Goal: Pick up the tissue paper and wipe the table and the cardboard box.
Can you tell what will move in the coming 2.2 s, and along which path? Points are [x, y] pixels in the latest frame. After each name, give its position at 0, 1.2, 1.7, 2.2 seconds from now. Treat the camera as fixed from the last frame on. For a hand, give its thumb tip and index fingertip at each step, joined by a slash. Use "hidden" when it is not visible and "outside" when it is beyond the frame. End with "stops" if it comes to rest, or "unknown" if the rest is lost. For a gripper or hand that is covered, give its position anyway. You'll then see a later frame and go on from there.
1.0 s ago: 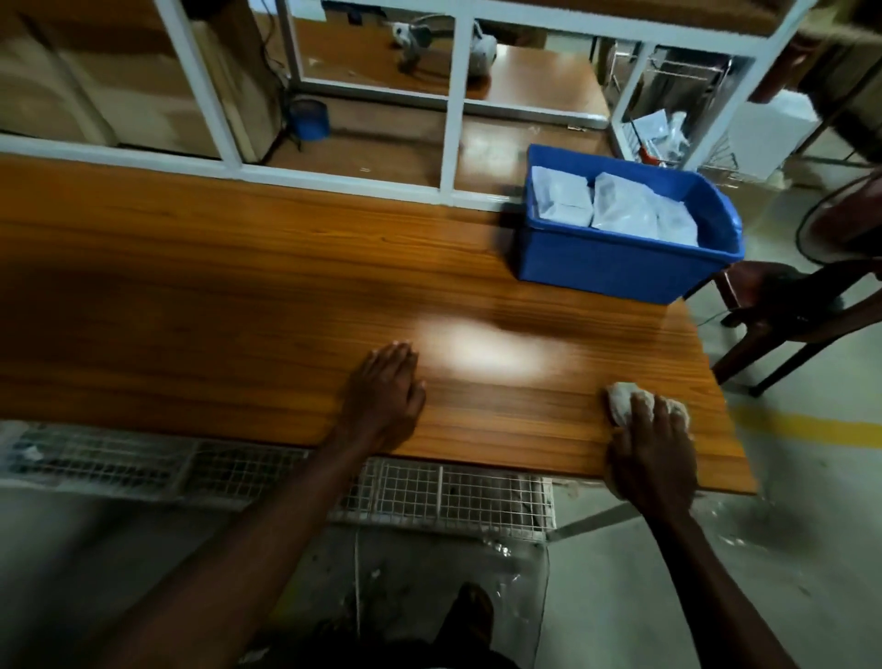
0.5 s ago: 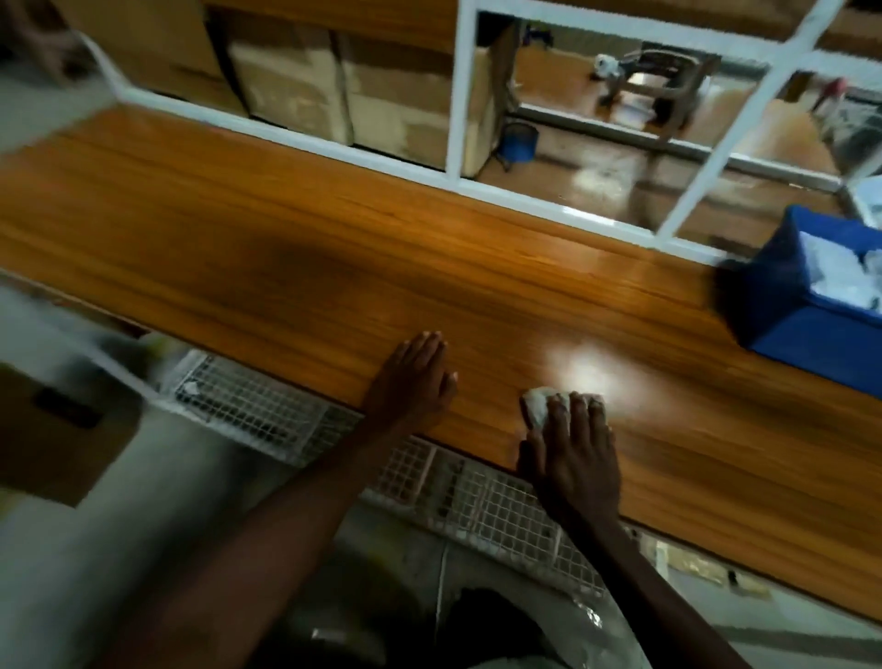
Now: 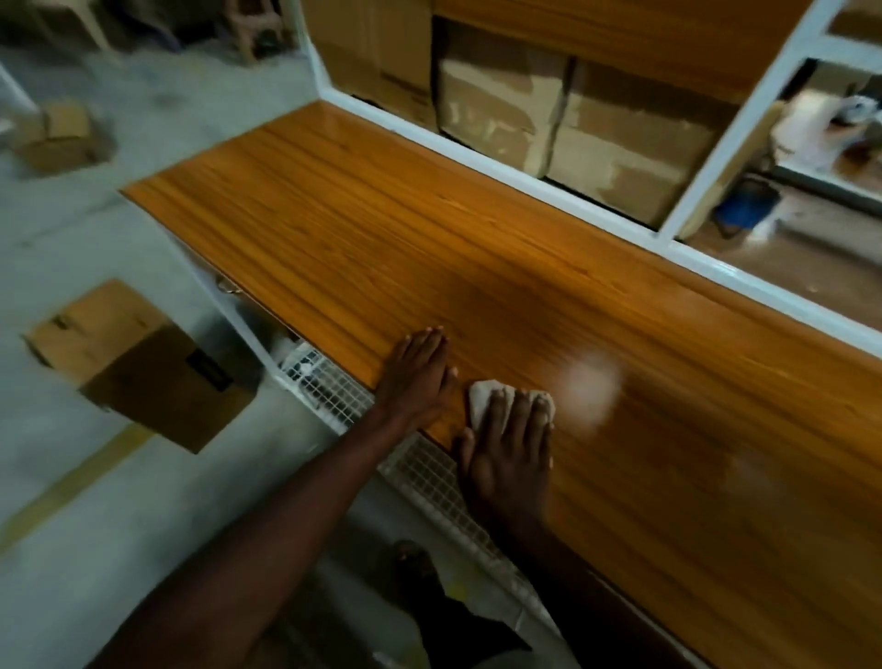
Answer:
white tissue paper: [509, 407] [174, 189] [57, 218] hidden
left hand: [455, 366]/[446, 335] [134, 187]/[143, 183] outside/[2, 226] outside
right hand: [467, 434]/[504, 401] [151, 205]/[173, 186] [71, 221]/[56, 223] unknown

